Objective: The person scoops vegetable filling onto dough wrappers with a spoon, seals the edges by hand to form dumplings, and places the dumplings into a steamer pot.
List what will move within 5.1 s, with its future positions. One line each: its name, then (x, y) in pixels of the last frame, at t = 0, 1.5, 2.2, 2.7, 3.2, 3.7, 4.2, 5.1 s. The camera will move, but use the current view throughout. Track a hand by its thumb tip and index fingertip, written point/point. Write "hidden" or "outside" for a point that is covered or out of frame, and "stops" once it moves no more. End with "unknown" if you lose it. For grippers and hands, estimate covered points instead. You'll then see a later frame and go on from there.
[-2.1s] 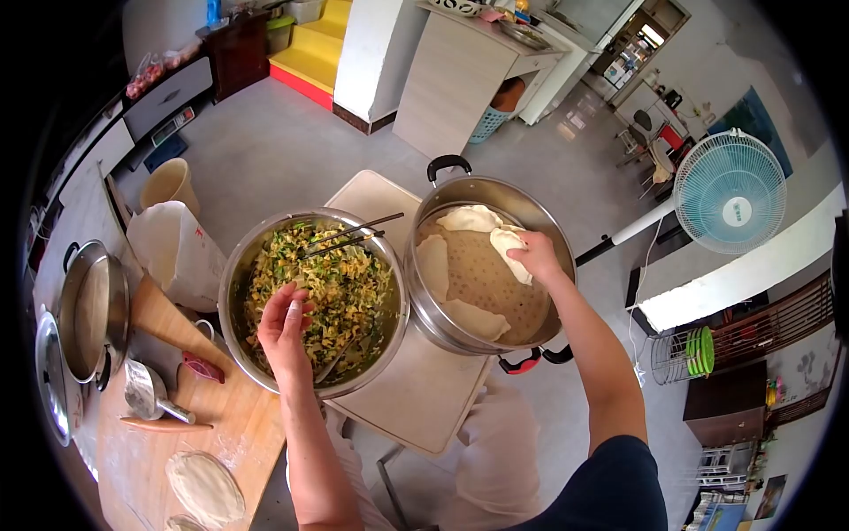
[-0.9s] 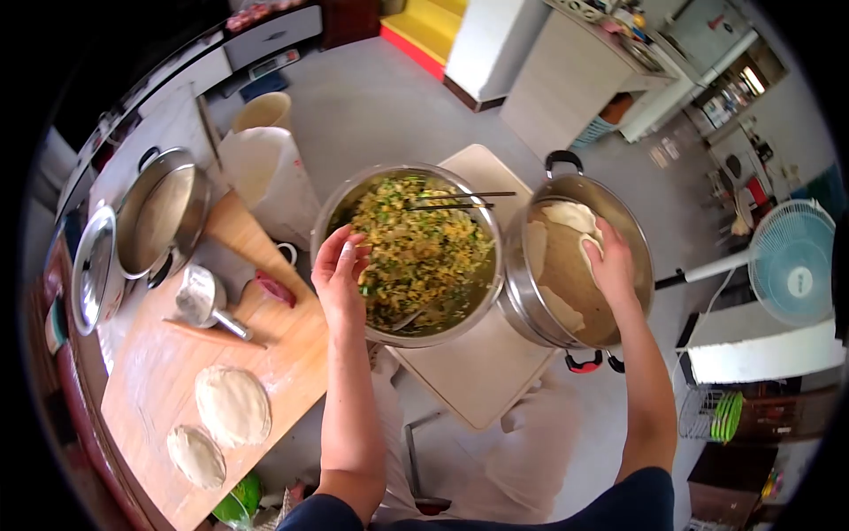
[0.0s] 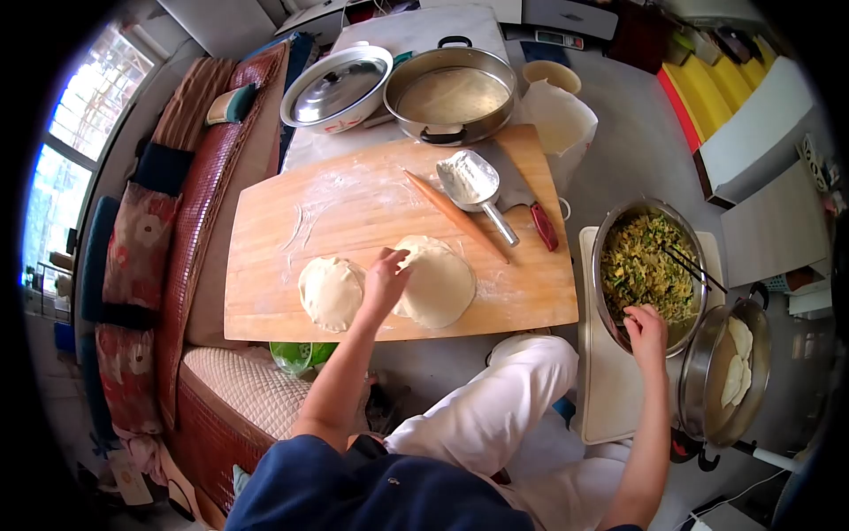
round dough wrapper: (427, 276) (587, 278) (640, 257) (623, 252) (618, 245) (614, 242) (615, 243) (638, 260)
metal spoon: hidden hidden hidden (677, 322) (692, 311) (664, 302) (667, 294) (699, 294)
left hand: (409, 268)/(408, 254) (561, 238)/(597, 233) (627, 228)/(647, 219) (600, 225)/(629, 227) (587, 219)/(616, 217) (584, 216)/(615, 215) (584, 212)/(619, 216) (612, 225)/(646, 231)
right hand: (628, 321)/(629, 311) (631, 299)/(640, 283) (625, 324)/(626, 321) (681, 318)/(679, 325) (692, 314)/(694, 315) (676, 302)/(668, 299) (685, 305)/(677, 299) (704, 312)/(709, 302)

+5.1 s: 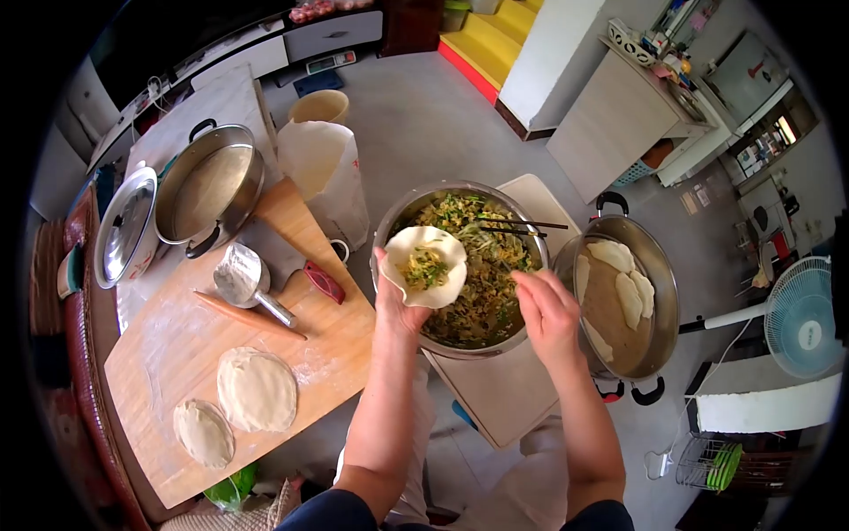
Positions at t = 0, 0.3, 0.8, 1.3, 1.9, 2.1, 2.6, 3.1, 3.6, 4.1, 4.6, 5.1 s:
round dough wrapper: (424, 267) (407, 264) (403, 263) (431, 268) (420, 264) (410, 263) (407, 263) (421, 265) (432, 266) (422, 261) (443, 267) (450, 256)
metal spoon: (507, 268) (527, 271) (493, 278) (491, 264) (520, 270) (528, 278) (493, 283) (499, 266) (455, 279) (505, 307) (501, 316) (495, 331)
left hand: (375, 248)/(419, 231) (361, 248)/(400, 229) (356, 250)/(394, 230) (385, 244)/(430, 229) (375, 247)/(416, 228) (365, 246)/(406, 226) (361, 247)/(401, 227) (373, 243)/(420, 226) (387, 241)/(429, 226) (368, 241)/(414, 216) (390, 243)/(438, 223) (386, 251)/(457, 229)
right hand: (522, 288)/(520, 274) (527, 279)/(529, 280) (516, 278)/(504, 277) (518, 285)/(507, 274) (533, 287)/(533, 278) (529, 287)/(529, 283) (514, 286)/(505, 283) (535, 280)/(521, 273) (480, 318)/(475, 303) (504, 324)/(502, 313) (456, 313)/(456, 303) (475, 270)/(480, 265)

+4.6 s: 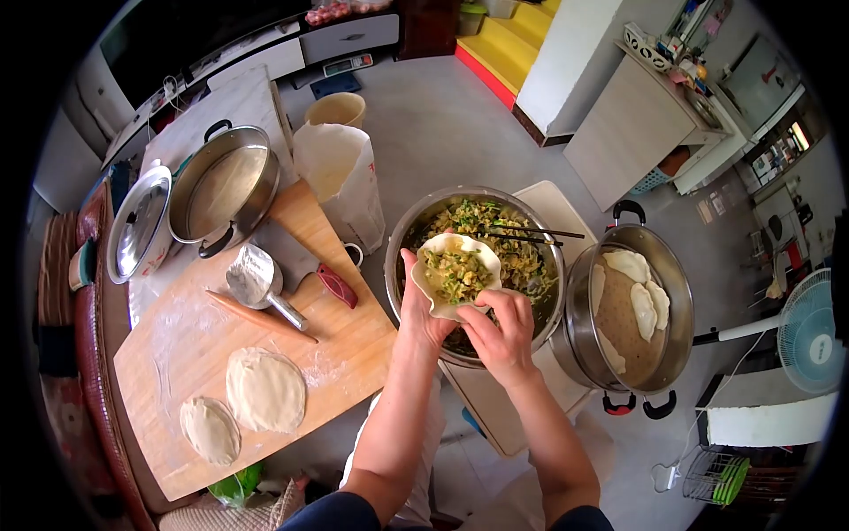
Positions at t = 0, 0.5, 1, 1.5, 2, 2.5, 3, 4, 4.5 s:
metal spoon: (512, 327) (502, 341) stops
left hand: (403, 249)/(452, 230) (399, 257)/(472, 237) (485, 307)/(478, 248) (474, 292)/(469, 250) (473, 297)/(473, 248) (481, 308)/(479, 248) (480, 309)/(476, 239) (478, 283)/(472, 247) (477, 283)/(473, 247)
right hand: (468, 321)/(469, 311) (489, 279)/(494, 274) (495, 289)/(498, 272) (521, 273)/(531, 273) (484, 290)/(488, 281) (486, 291)/(484, 268) (490, 293)/(495, 284) (515, 256)/(521, 248) (483, 276)/(482, 252)

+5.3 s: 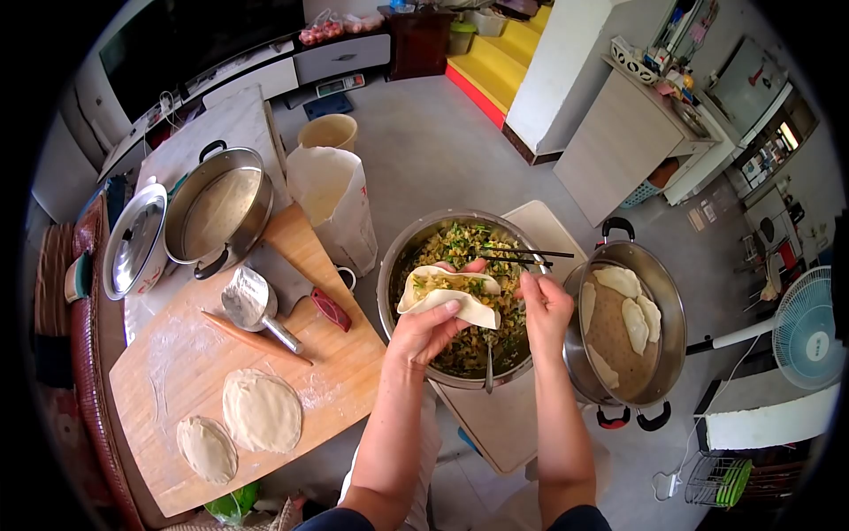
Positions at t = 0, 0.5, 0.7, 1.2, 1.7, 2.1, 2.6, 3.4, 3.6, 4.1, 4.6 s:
left hand: (460, 303)/(455, 266) (464, 307)/(459, 271) (463, 309)/(459, 273) (467, 307)/(460, 271) (474, 309)/(460, 264) (472, 308)/(462, 267) (456, 298)/(453, 265) (436, 296)/(438, 259) (435, 297)/(441, 259) (421, 292)/(429, 260) (430, 293)/(433, 261)
right hand: (518, 282)/(520, 279) (472, 298)/(478, 277) (471, 299)/(474, 281) (474, 297)/(477, 281) (467, 295)/(469, 281) (471, 291)/(477, 260) (470, 329)/(474, 262) (492, 306)/(503, 286) (490, 303)/(494, 292) (481, 319)/(498, 294) (478, 303)/(497, 290)

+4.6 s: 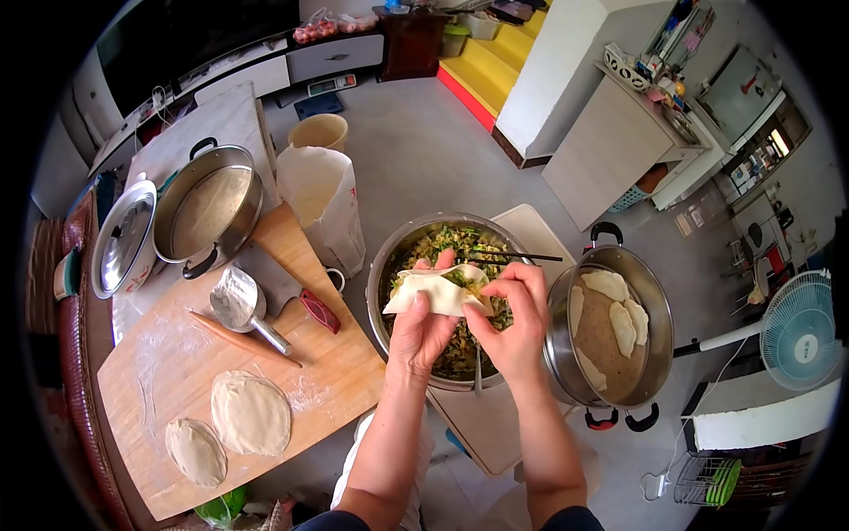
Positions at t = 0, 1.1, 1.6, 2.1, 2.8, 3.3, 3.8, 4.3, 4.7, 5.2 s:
round dough wrapper: (434, 292) (433, 294) (435, 294) (436, 295) (442, 296) (460, 297) (455, 297) stops
left hand: (422, 296)/(425, 264) (430, 300)/(431, 264) (434, 298)/(435, 263) (440, 298)/(438, 265) (451, 303)/(446, 271) (456, 302)/(452, 268) (440, 297)/(442, 265) (439, 297)/(439, 265) unknown
right hand: (469, 306)/(489, 294) (466, 291)/(475, 288) (465, 291)/(471, 277) (466, 288)/(469, 276) (465, 293)/(472, 261) (474, 332)/(476, 260) (496, 314)/(498, 291) (488, 318)/(488, 301) (493, 311)/(499, 295) (493, 308)/(492, 297)

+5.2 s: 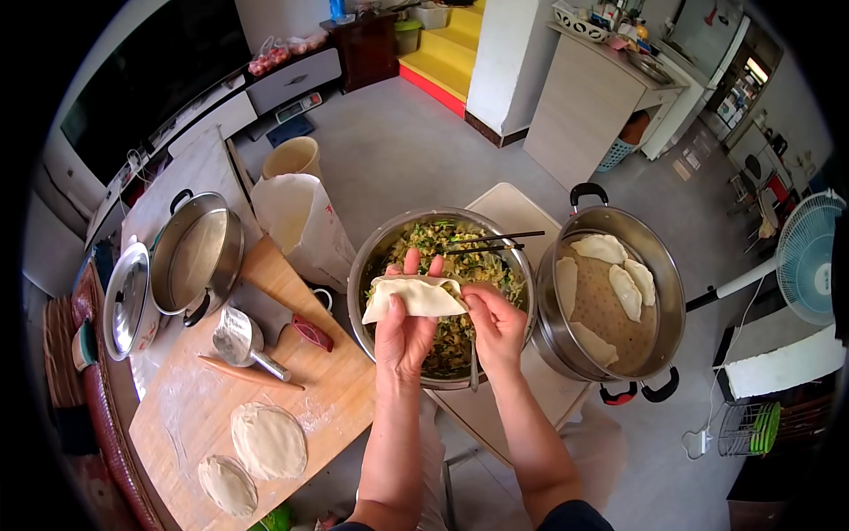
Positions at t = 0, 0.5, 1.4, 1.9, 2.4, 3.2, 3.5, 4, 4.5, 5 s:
round dough wrapper: (415, 296) (416, 297) (417, 298) (415, 297) (417, 299) (416, 299) (415, 299) (411, 299) (435, 307) (464, 305)
left hand: (394, 299)/(395, 268) (395, 299)/(396, 268) (404, 302)/(404, 268) (406, 299)/(402, 267) (412, 303)/(409, 267) (414, 303)/(408, 270) (421, 303)/(413, 270) (433, 303)/(417, 271) (460, 318)/(446, 286) (466, 336)/(450, 283)
right hand: (464, 301)/(462, 289) (460, 318)/(463, 290) (462, 302)/(461, 284) (465, 305)/(461, 287) (465, 295)/(465, 283) (457, 296)/(461, 282) (453, 292)/(458, 282) (474, 277)/(467, 257) (450, 337)/(455, 261) (455, 343)/(450, 302)

